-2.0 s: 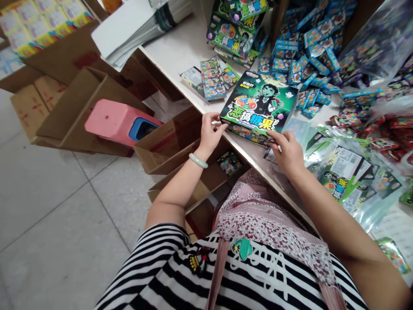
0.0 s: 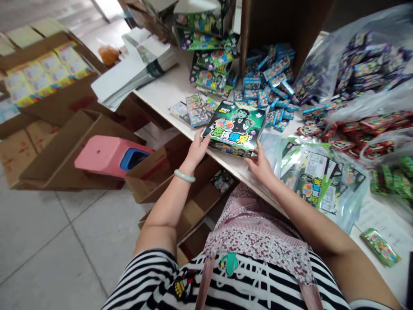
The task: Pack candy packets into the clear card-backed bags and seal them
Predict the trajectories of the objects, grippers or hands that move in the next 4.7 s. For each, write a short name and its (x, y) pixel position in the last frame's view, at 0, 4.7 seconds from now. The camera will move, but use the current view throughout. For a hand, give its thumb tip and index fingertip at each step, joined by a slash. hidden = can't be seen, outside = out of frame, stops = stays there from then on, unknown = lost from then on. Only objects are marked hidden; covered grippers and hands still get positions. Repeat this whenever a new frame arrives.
closed green printed candy box: (236, 127) (252, 124)
left hand: (208, 135)/(203, 128) (259, 133)/(252, 112)
right hand: (245, 159)/(257, 137) (411, 274)/(392, 265)

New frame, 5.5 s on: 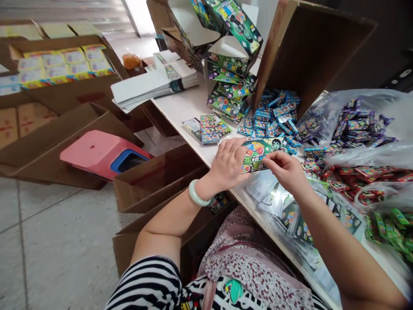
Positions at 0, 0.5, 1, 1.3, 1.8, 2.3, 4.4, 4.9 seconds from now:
closed green printed candy box: (259, 153) (258, 153) (254, 148) (251, 153) (249, 150) (255, 166) hidden hidden
left hand: (251, 171)/(249, 152) (252, 172)/(260, 151) (254, 171)/(258, 146) (255, 172)/(254, 143) (253, 173)/(253, 144) (253, 208)/(253, 180) unknown
right hand: (261, 159)/(265, 163) (257, 157)/(265, 166) (258, 157)/(273, 160) (254, 173)/(257, 149) (247, 182)/(254, 155) (286, 160)/(271, 166) unknown

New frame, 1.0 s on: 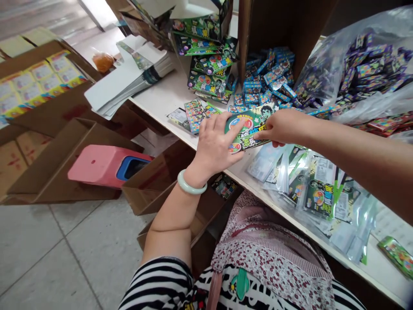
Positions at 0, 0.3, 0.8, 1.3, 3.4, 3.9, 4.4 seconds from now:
closed green printed candy box: (250, 127) (248, 133) (246, 131) (254, 146) hidden hidden (208, 204)
left hand: (247, 152)/(246, 122) (249, 153)/(241, 119) (247, 154)/(240, 121) (253, 191)/(248, 162) unknown
right hand: (251, 136)/(268, 135) (246, 154)/(246, 126) (242, 166)/(244, 133) (282, 132)/(268, 142) unknown

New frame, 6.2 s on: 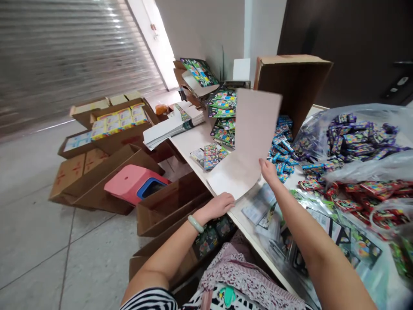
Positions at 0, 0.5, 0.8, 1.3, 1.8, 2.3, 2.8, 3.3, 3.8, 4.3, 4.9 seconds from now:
clear card-backed bag: hidden hidden (312, 240) (317, 244) (334, 245) (335, 253) (310, 234) (316, 288) (316, 289) (312, 287) (303, 285)
left hand: (234, 206)/(235, 205) (247, 203)/(247, 202) (267, 212)/(268, 202) (299, 255)/(302, 225) (312, 228)/(317, 228) (308, 240)/(321, 231) (300, 225)/(300, 218) (308, 257)/(306, 224) (310, 248)/(306, 245) (310, 254)/(305, 249) (308, 255)/(297, 249)

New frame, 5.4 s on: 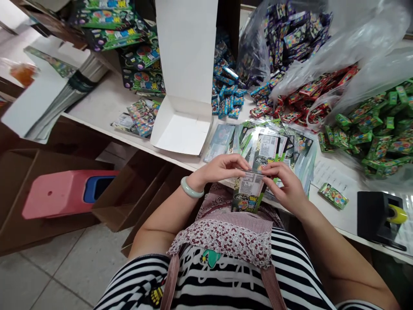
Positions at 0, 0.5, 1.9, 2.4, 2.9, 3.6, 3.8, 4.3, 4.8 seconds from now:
clear card-backed bag: (248, 192) (258, 187) (256, 189) (257, 189) (252, 172) (248, 155) (251, 161) (249, 159) (259, 165)
green candy packet: hidden hidden hidden hidden hidden (323, 153) (310, 154) (284, 166) (309, 160)
left hand: (249, 173)/(246, 172) (252, 167)/(250, 163) (257, 165)/(254, 168) (259, 168)/(261, 158) unknown
right hand: (264, 178)/(262, 175) (277, 173)/(273, 167) (257, 163)/(263, 166) (255, 164)/(256, 165) (372, 146)/(388, 138) (325, 152)/(321, 149) (309, 159)/(309, 152) (287, 175)/(281, 172) (295, 174)/(309, 151)

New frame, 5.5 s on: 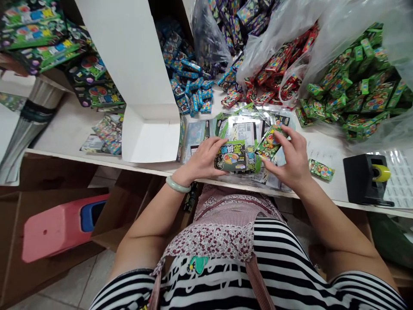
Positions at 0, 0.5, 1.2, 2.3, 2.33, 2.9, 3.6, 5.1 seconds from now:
clear card-backed bag: (231, 157) (229, 160) (229, 161) (219, 154) (219, 155) (218, 158) (227, 163) (207, 155)
green candy packet: (270, 143) (252, 160) (248, 161) hidden hidden hidden hidden hidden
red candy packet: hidden hidden hidden (289, 106) (288, 111) (266, 144) (255, 163) hidden
left hand: (228, 175)/(228, 141) (228, 181)/(227, 142) (229, 180)/(226, 145) (222, 170)/(215, 136) (222, 170)/(215, 137) (223, 176)/(216, 142) (230, 183)/(229, 145) (215, 175)/(206, 144)
right hand: (260, 160)/(265, 132) (253, 170)/(249, 146) (247, 173)/(245, 149) (298, 111)/(299, 107) (298, 114)/(299, 111) (267, 158)/(260, 138) (258, 173)/(246, 156) (219, 0)/outside

